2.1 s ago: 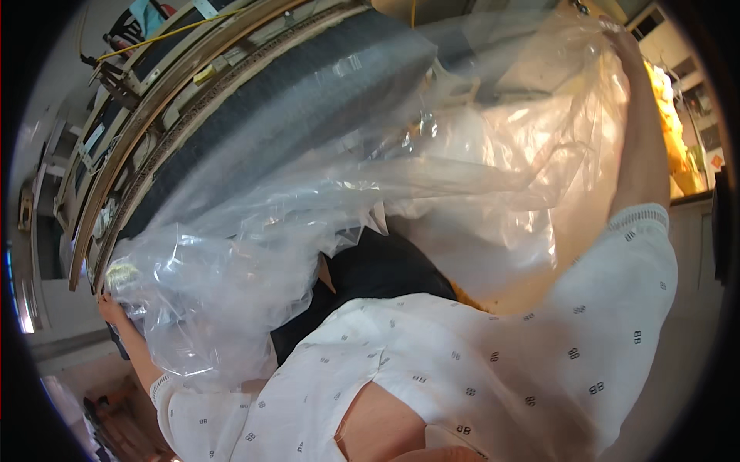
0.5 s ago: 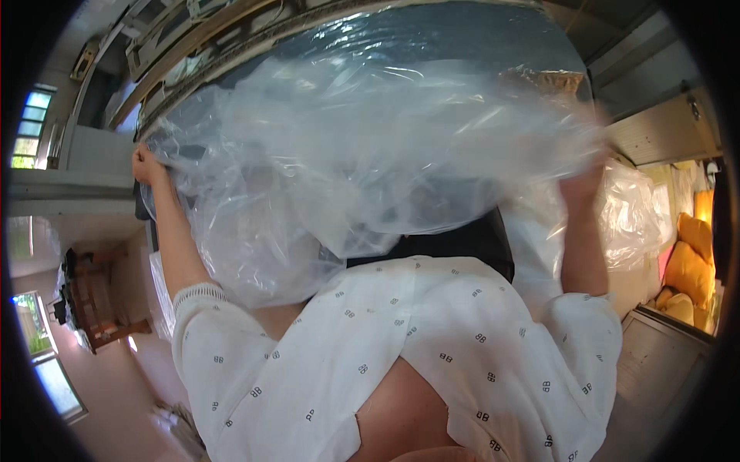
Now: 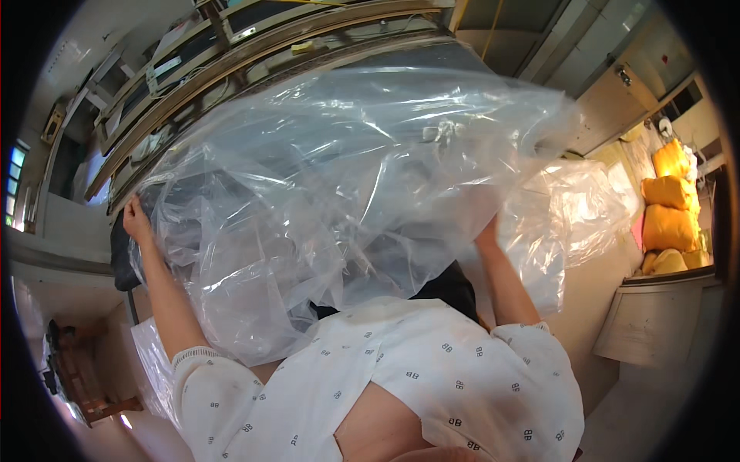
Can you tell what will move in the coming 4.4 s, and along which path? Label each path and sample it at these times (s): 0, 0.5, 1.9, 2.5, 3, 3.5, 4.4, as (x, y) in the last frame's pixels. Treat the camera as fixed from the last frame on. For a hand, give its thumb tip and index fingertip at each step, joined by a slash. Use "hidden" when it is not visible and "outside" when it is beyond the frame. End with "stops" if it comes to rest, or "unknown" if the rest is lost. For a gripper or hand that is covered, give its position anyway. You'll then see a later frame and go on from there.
large clear plastic bag: (335, 196) (370, 207) (345, 221) (308, 201) (310, 181) (312, 179) (353, 191)
left hand: (133, 193)/(134, 195) (139, 192)/(137, 190) (123, 359)/(122, 355) (109, 227)/(110, 227) (110, 203)/(110, 207) (102, 219)/(104, 217) (243, 101)/(232, 105)

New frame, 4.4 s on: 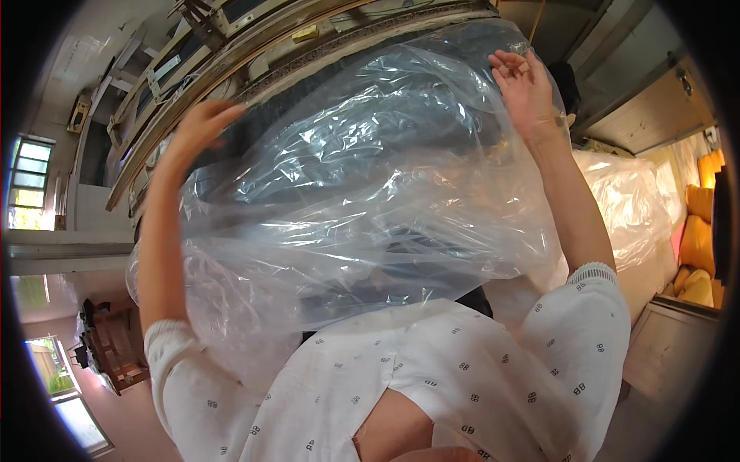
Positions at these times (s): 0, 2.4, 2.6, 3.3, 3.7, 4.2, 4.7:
large clear plastic bag: (364, 202) (381, 262) (388, 249) (351, 202) (343, 194) (333, 222) (316, 223)
left hand: (232, 111)/(226, 112) (177, 196)/(180, 197) (166, 196)/(169, 195) (151, 247)/(153, 244) (148, 254)/(150, 250) (133, 326)/(132, 321) (135, 307)/(135, 300)

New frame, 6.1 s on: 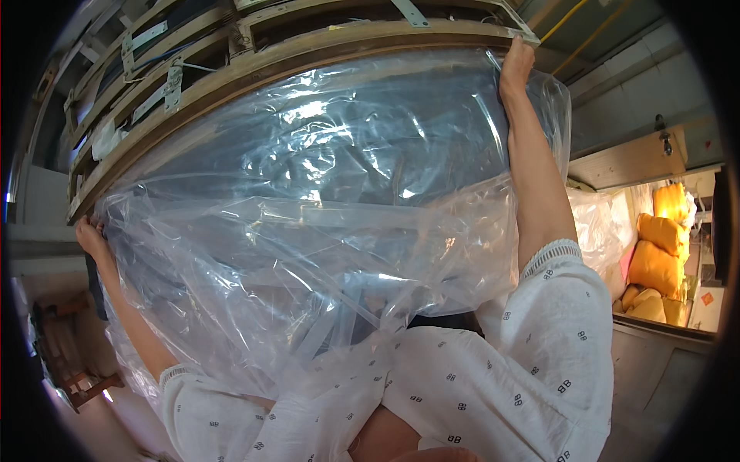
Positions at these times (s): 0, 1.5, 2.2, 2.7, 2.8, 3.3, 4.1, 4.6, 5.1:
large clear plastic bag: (324, 214) (300, 207) (225, 359) outside outside hidden hidden hidden hidden
clear plastic sheet: hidden hidden hidden hidden hidden (493, 262) (520, 262) (597, 280) (444, 212)
left hand: (82, 217)/(86, 214) (225, 398)/(241, 404) outside outside outside (175, 285)/(169, 277) (246, 146)/(242, 137) (547, 283)/(557, 253) (102, 198)/(109, 184)
right hand: (510, 36)/(507, 48) (373, 335)/(336, 303) (251, 192)/(230, 179) (394, 110)/(384, 97) (428, 110)/(417, 99) (544, 223)/(539, 225) (542, 265)/(540, 261) (593, 234)/(591, 231) (560, 93)/(568, 77)

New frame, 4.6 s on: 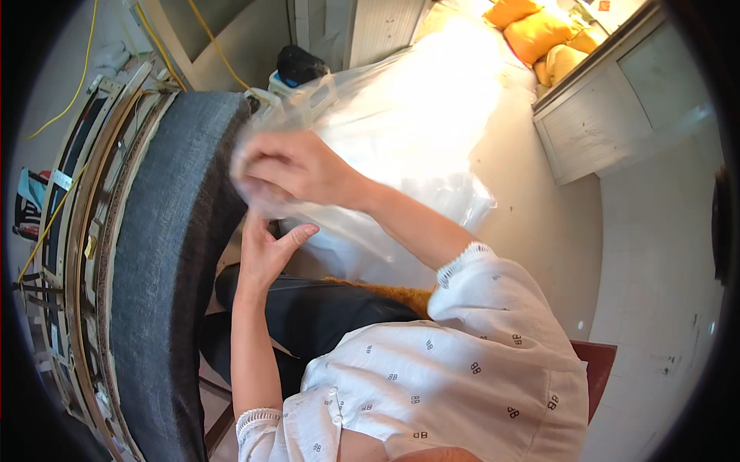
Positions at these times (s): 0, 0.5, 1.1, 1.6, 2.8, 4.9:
clear plastic sheet: (341, 162) (220, 260) (219, 356) (208, 356) (197, 304) (150, 410)
clear plastic sheet: outside outside outside outside outside (324, 236)
left hand: (307, 226)/(285, 195) (109, 427)/(108, 419) (172, 425)/(154, 437) (166, 455)/outside outside (161, 306)/(171, 304)
right hand: (259, 155)/(250, 158) (161, 109)/(155, 91) (202, 84)/(205, 80) (216, 93)/(221, 73) (148, 152)/(143, 137) (577, 66)/(578, 66)

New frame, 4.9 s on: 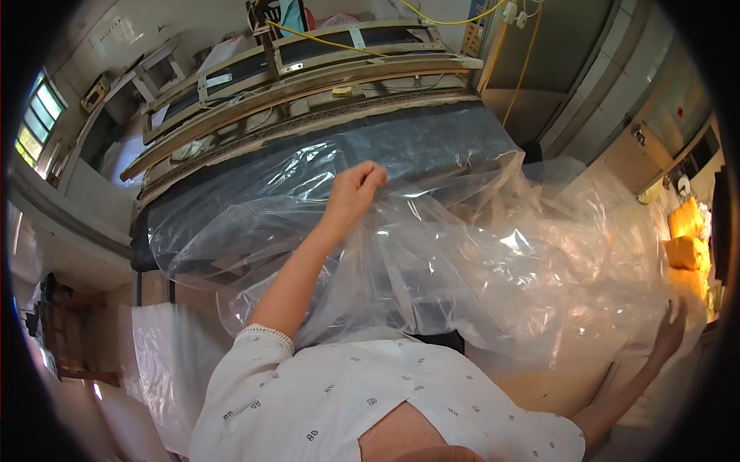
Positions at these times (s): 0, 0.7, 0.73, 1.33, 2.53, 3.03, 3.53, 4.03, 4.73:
clear plastic sheet: (335, 191) (335, 191) (335, 191) (285, 226) (273, 221) (292, 224) (327, 207) (357, 202) (353, 179)
clear plastic sheet: (486, 266) (308, 257) (302, 259) (298, 266) (290, 255) (306, 269) (332, 239) (359, 216) (362, 175)
left hand: (383, 177)/(383, 185) (191, 274)/(192, 265) (178, 281)/(180, 273) (157, 241)/(154, 242) (157, 217)/(152, 219) (159, 215)/(156, 218) (134, 229)/(132, 233) (122, 236)/(120, 238) (101, 232)/(105, 228)
right hand: (676, 302)/(677, 304) (425, 154)/(415, 148) (426, 148)/(417, 142) (465, 145)/(479, 150) (508, 194)/(512, 199) (522, 220)/(522, 221) (550, 170)/(548, 177) (473, 120)/(477, 119) (528, 68)/(524, 66)

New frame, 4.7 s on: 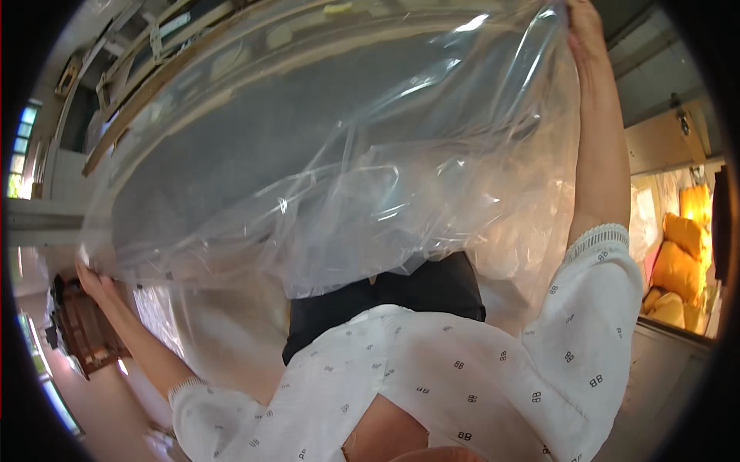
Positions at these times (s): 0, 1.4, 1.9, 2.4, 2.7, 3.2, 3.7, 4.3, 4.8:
clear plastic sheet: (341, 156) (327, 140) (345, 153) (382, 231) (393, 246) (381, 297) (451, 220) (347, 218) (319, 229)
clear plastic sheet: (358, 202) (339, 186) (352, 194) (396, 256) (400, 274) (378, 309) (432, 261) (361, 247) (331, 263)
left hand: (79, 259)/(82, 251) (92, 226)/(97, 221) (76, 230)/(73, 234) (414, 106)/(396, 92) (91, 303)/(82, 290) (75, 261)/(66, 254) (112, 208)/(110, 211) (118, 248)/(121, 253) (114, 217)/(115, 222)
right hand: (569, 0)/outside (501, 7)/(504, 12) (508, 52)/(513, 63) (530, 117)/(529, 89) (501, 111)/(493, 98) (558, 248)/(561, 244) (686, 124)/(681, 115) (508, 53)/(506, 38) (342, 51)/(326, 12)

